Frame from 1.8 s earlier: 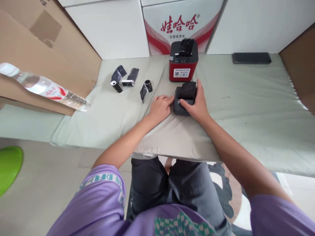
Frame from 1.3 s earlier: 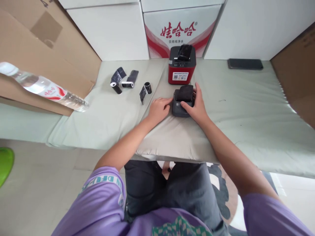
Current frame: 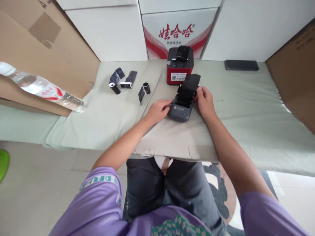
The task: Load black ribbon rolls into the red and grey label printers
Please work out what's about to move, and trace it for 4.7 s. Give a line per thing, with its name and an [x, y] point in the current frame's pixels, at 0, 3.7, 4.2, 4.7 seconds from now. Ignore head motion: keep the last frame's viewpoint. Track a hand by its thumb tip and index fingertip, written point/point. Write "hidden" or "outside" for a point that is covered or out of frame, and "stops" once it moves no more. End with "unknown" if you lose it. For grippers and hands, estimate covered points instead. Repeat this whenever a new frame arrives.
grey label printer: [181, 108] [187, 102] [185, 106] [183, 110]
black ribbon roll with patterned tail: [115, 81] [115, 81] [114, 81] [114, 60]
black ribbon roll with white core: [186, 94] [121, 91] [129, 96] [129, 96]
left hand: [166, 107]/[174, 101] [172, 121]/[179, 110] unknown
right hand: [198, 86]/[192, 91] [129, 94]/[124, 88] [116, 82]/[117, 82] [124, 77]/[119, 65]

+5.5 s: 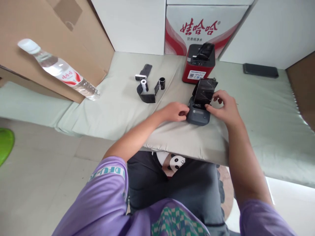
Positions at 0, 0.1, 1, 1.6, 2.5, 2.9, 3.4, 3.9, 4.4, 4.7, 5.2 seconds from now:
grey label printer: [199, 112] [199, 112] [199, 110] [199, 112] [199, 112] [199, 112] [199, 112] [199, 110] [222, 84] stops
black ribbon roll with patterned tail: [204, 94] [204, 95] [201, 107] [204, 102] [204, 102] [204, 101] [204, 102] [204, 101] [232, 75] [231, 74] [232, 76]
left hand: [183, 118]/[181, 118] [183, 117]/[181, 118] [183, 118]/[181, 118] [184, 109]/[188, 103] [183, 108]/[195, 105] [183, 108]/[197, 102] [182, 107]/[197, 100] [182, 107]/[194, 100] [181, 107]/[192, 103] stops
right hand: [207, 105]/[210, 102] [207, 105]/[212, 102] [221, 91]/[214, 92] [207, 97]/[209, 91] [203, 104]/[202, 94] [203, 103]/[202, 96] [207, 100]/[205, 97] [184, 115]/[214, 99] [210, 90]/[232, 77] [212, 90]/[229, 79] [211, 91]/[227, 83]

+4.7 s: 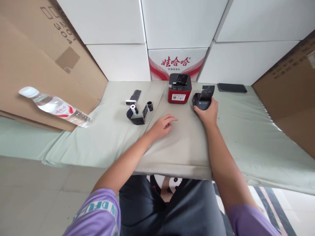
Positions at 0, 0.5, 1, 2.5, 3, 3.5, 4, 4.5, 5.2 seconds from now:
red label printer: [180, 90] [180, 90] [180, 90] [181, 89] [184, 113] stops
black ribbon roll with glossy tail: [181, 80] [181, 80] [181, 80] [181, 80] [185, 105] [183, 106] stops
right hand: [194, 107]/[207, 97] [194, 108]/[207, 101] [195, 107]/[214, 96] [178, 96]/[187, 87] [181, 125]/[190, 111] [179, 126]/[191, 111] [179, 127]/[191, 111] [179, 127]/[191, 111] [200, 98]/[191, 106]

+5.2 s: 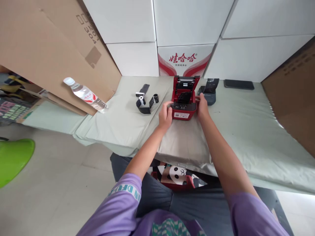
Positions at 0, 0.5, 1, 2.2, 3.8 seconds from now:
black ribbon roll with white core: [142, 102] [142, 102] [142, 102] [142, 102] [146, 89]
black ribbon roll with glossy tail: [185, 98] [185, 98] [183, 97] [140, 79] [147, 94]
left hand: [170, 107]/[172, 103] [171, 107]/[171, 101] [178, 96]/[184, 96] [144, 77]/[137, 82] [143, 84]/[139, 83]
right hand: [201, 92]/[194, 100] [197, 93]/[191, 94] stops

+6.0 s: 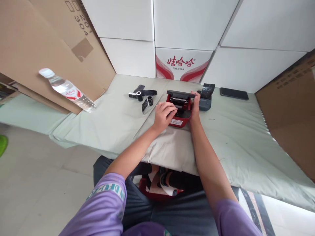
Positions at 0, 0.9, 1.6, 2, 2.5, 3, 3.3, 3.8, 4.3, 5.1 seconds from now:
grey label printer: [205, 102] [205, 102] [205, 102] [205, 102] [205, 102] [205, 102] [202, 100] [193, 115] [175, 123] [176, 125]
red label printer: [179, 111] [178, 110] [178, 110] [178, 111] [177, 107] [176, 91] stops
black ribbon roll with patterned tail: [207, 91] [207, 91] [207, 91] [207, 91] [207, 91] [207, 91] [207, 92] [198, 106] [179, 115] [181, 114]
black ribbon roll with white core: [179, 109] [178, 101] [178, 101] [178, 101] [178, 97] [176, 82] stops
left hand: [176, 110]/[177, 111] [165, 102]/[169, 101] [164, 102]/[170, 104] [165, 103]/[170, 104] [169, 104]/[170, 97] [166, 91]/[166, 91] [167, 105]/[166, 106] [171, 105]/[172, 109] unknown

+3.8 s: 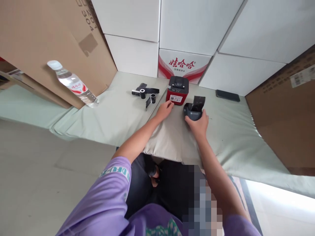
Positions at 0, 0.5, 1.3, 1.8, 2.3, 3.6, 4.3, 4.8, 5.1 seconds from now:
grey label printer: [193, 112] [177, 119] [177, 121] [178, 121] [178, 121] stops
black ribbon roll with patterned tail: [198, 104] [180, 112] [181, 111] [182, 111] [182, 111] [183, 113] [184, 114] [181, 114] [181, 115]
right hand: [185, 116]/[202, 108] [168, 124]/[187, 114] [186, 113]/[183, 107] [189, 109]/[184, 104] [188, 108]/[185, 105] [191, 110]/[190, 108] [192, 111]/[191, 109] [191, 115]/[189, 112] [190, 114]/[187, 114]

